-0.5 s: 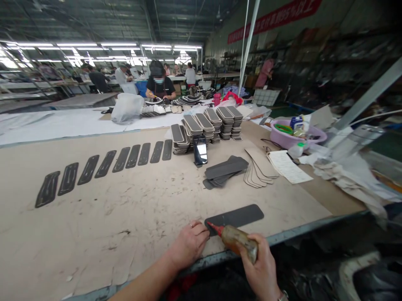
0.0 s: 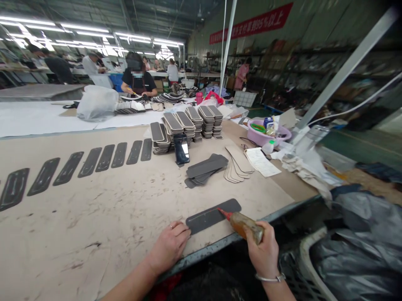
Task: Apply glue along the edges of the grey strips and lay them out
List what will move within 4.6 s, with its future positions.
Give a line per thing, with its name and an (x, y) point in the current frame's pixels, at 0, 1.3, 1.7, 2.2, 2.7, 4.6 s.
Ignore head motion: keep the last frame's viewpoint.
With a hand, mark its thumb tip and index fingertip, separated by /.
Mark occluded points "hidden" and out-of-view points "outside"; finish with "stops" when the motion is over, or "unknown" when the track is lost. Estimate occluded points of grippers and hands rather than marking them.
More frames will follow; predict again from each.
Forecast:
glue bottle with red nozzle: (245, 226) (224, 247) (258, 234) (230, 239) (252, 234) hidden
grey rounded strip: (214, 216) (217, 217) (218, 217) (218, 218) (218, 217) (172, 228)
left hand: (188, 237)/(193, 234) (190, 238)/(194, 235) (189, 237)/(194, 235) (189, 237)/(194, 233) (190, 235)/(195, 233) (146, 235)/(148, 232)
right hand: (248, 228)/(256, 225) (229, 247)/(234, 240) (260, 234)/(269, 231) (237, 239)/(242, 233) (255, 233)/(264, 231) unknown

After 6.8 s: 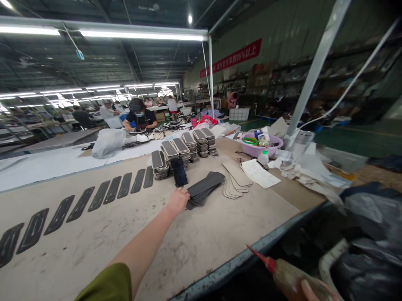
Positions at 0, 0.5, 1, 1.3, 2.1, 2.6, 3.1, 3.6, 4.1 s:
glue bottle with red nozzle: hidden (269, 276) (211, 263) (224, 257) (255, 248) (215, 268) (252, 263) (229, 265) (261, 251)
grey rounded strip: (205, 184) (213, 239) stops
left hand: (190, 197)/(189, 200) (185, 262)/(188, 259) (185, 266)/(190, 264) stops

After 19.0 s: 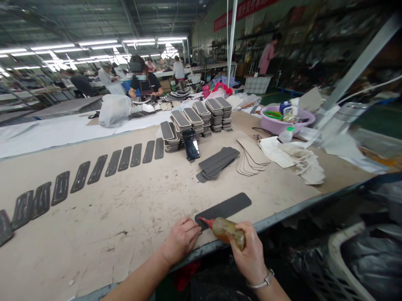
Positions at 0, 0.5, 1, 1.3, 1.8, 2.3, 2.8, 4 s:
glue bottle with red nozzle: (227, 232) (260, 218) (275, 214) (248, 232) (232, 237) (250, 234) (274, 222) (278, 211)
right hand: (233, 233)/(235, 230) (264, 220)/(270, 218) (279, 213)/(289, 213) (253, 232)/(260, 227) (236, 238)/(241, 232) (255, 235)/(261, 231) (274, 220)/(285, 219) (279, 208)/(289, 208)

